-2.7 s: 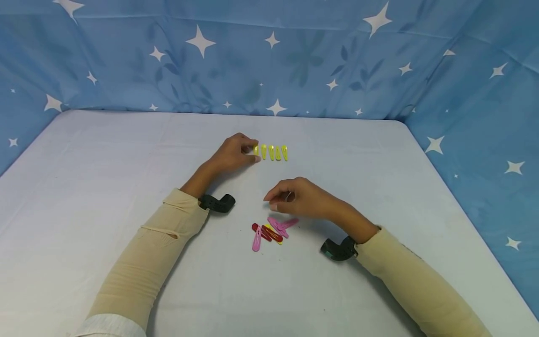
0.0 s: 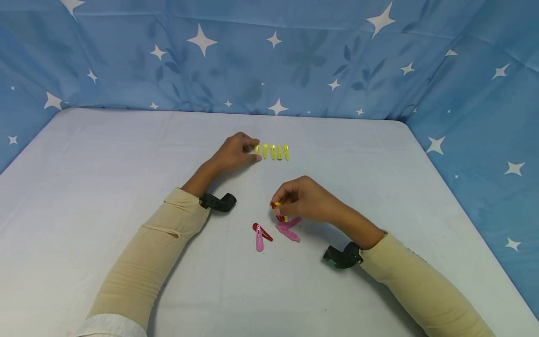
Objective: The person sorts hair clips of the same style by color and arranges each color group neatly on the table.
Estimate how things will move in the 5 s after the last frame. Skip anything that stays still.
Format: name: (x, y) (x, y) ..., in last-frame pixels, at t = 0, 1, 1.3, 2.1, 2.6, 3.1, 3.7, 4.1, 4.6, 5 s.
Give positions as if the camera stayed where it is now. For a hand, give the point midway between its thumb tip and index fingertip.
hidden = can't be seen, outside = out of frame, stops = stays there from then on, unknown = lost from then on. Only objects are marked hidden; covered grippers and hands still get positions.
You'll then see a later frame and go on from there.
yellow hair clip: (282, 212) (299, 188) (302, 166) (303, 157) (296, 156) (293, 154) stops
right hand: (277, 211) (292, 178) (299, 158) (300, 150) stops

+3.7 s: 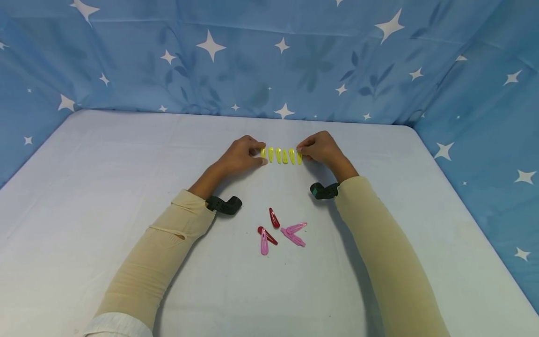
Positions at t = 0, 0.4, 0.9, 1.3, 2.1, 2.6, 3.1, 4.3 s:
pink hair clip: (264, 243) (264, 243) (264, 243) (264, 243) (264, 243) (264, 243) (264, 242) (260, 207)
pink hair clip: (296, 227) (296, 227) (296, 227) (296, 227) (296, 227) (296, 227) (291, 229) (299, 217)
left hand: (270, 152) (270, 152) (269, 152) (269, 151) (278, 188) (274, 234) (272, 241) (268, 200)
right hand: (303, 150) (303, 151) (303, 152) (304, 150) (295, 200) (292, 225) (293, 233) (302, 218)

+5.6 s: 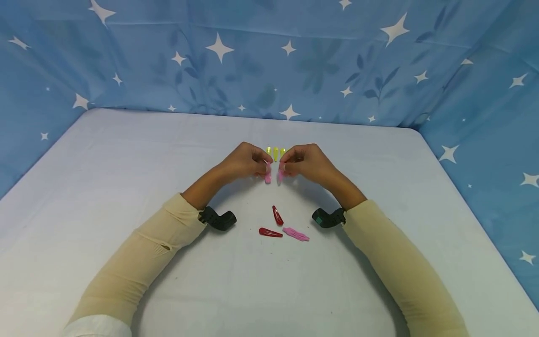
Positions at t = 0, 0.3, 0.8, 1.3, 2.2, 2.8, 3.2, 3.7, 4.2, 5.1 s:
pink hair clip: (295, 233) (295, 233) (295, 233) (295, 233) (295, 233) (292, 233) (293, 224) (298, 215) (296, 198) (285, 173)
pink hair clip: (300, 237) (300, 237) (300, 237) (300, 237) (300, 237) (300, 237) (298, 228) (291, 224) stops
right hand: (286, 166) (283, 167) (281, 167) (285, 167) (291, 218) (292, 233) (293, 226) (297, 216) (296, 192) (289, 167)

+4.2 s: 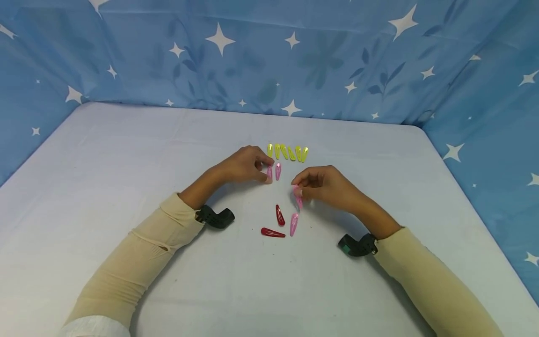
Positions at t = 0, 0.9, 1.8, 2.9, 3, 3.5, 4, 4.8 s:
pink hair clip: (299, 197) (287, 171) stops
pink hair clip: (294, 224) (294, 224) (294, 224) (294, 225) (294, 226) (288, 223) (296, 214) (304, 186)
right hand: (299, 191) (291, 165) (293, 184) (299, 222) (299, 223) (297, 220) (297, 206) (306, 177)

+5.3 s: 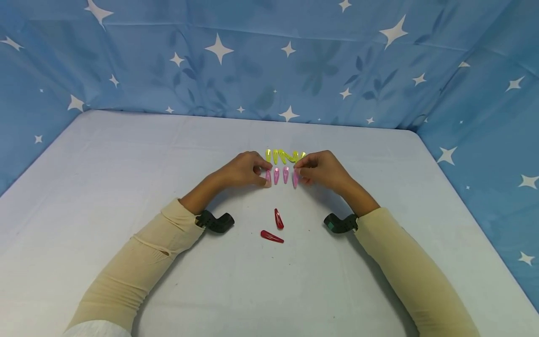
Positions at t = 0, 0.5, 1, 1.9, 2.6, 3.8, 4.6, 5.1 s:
red hair clip: (279, 219) (279, 219) (279, 219) (279, 219) (278, 218) (293, 204) (287, 198) hidden
red hair clip: (272, 237) (272, 237) (272, 237) (272, 237) (272, 237) (274, 229) (265, 200) hidden
left hand: (274, 177) (274, 176) (275, 175) (275, 167) (274, 205) (276, 232) (275, 197) unknown
right hand: (300, 171) (298, 169) (300, 166) (290, 190) (278, 216) (296, 206) (288, 195) unknown

